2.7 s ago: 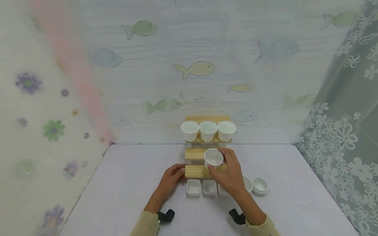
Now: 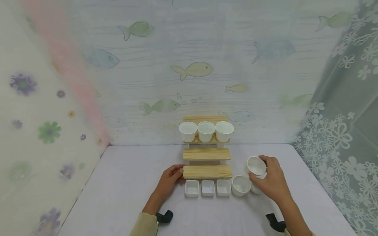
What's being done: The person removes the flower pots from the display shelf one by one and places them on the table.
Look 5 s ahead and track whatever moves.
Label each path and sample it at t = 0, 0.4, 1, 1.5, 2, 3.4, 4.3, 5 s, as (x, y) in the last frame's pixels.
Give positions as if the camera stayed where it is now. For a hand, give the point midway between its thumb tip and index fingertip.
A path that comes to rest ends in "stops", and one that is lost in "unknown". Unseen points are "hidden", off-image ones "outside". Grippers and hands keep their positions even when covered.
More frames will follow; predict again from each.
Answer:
white round bowl-shaped pot: (256, 167) (263, 168) (271, 170) (275, 175) (270, 175) (273, 179) stops
left hand: (183, 168) (183, 168) (182, 168) (182, 168) (181, 163) (181, 163) (181, 159) (181, 159)
right hand: (253, 165) (260, 165) (268, 168) (272, 173) (270, 174) (266, 166) (261, 153) (251, 144)

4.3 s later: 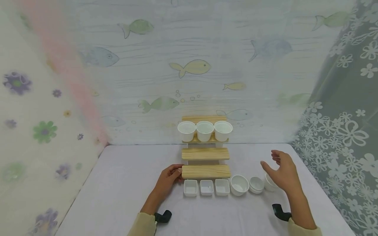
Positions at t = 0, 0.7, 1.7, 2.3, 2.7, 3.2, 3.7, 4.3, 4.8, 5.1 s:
white tall flared pot: (223, 130) (223, 130) (223, 130) (223, 130) (223, 130) (223, 130) (224, 135) (226, 138) (228, 140) (228, 143)
left hand: (181, 168) (181, 168) (183, 173) (184, 176) (184, 176) (184, 176) (185, 178) (188, 186) stops
right hand: (265, 157) (255, 148) (247, 147) (239, 144) (234, 139) (228, 135) (225, 134) (229, 138) (231, 140) (233, 144)

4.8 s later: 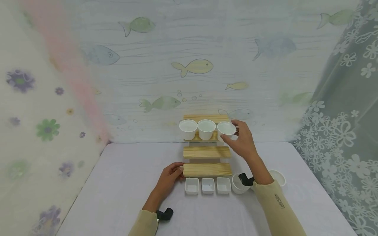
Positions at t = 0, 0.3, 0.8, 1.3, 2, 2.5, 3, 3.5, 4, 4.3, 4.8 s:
white tall flared pot: (226, 131) (226, 133) (225, 144) (219, 152) (211, 162) (207, 169) (202, 177) (197, 182) (194, 188) (193, 191) (191, 196)
right hand: (225, 129) (225, 131) (223, 142) (217, 150) (209, 161) (204, 169) (197, 176) (193, 182) (190, 187) (189, 191) (188, 197)

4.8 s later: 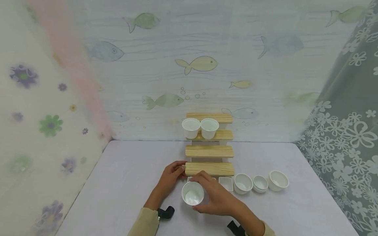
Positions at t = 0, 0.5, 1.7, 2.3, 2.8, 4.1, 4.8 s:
white tall flared pot: (193, 194) (191, 199) (192, 201) (195, 208) stops
left hand: (185, 165) (185, 165) (184, 165) (185, 165) (185, 166) (186, 172) (188, 178)
right hand: (189, 195) (188, 201) (188, 203) (189, 201) (194, 186) (212, 154) (215, 145)

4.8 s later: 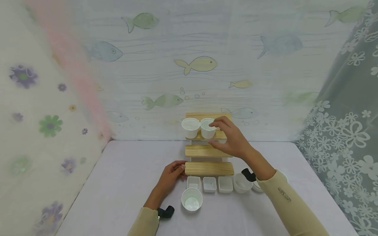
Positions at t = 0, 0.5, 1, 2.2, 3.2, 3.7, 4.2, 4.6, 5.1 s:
white tall flared pot: (208, 128) (209, 128) (209, 128) (211, 128) (213, 142) (214, 151) (214, 161) (213, 167) (217, 174)
right hand: (208, 134) (207, 128) (206, 126) (206, 126) (207, 141) (208, 151) (208, 161) (207, 168) (211, 173)

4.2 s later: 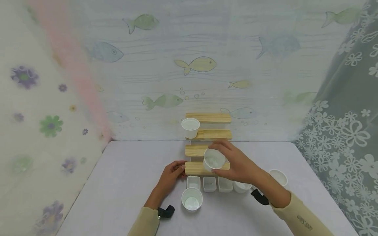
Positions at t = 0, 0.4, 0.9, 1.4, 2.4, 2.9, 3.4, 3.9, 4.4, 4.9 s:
white tall flared pot: (214, 161) (213, 167) (217, 174) (216, 179) (207, 184) stops
left hand: (184, 165) (184, 164) (184, 164) (184, 162) (183, 156) stops
right hand: (208, 160) (207, 167) (211, 173) (210, 179) (202, 185) stops

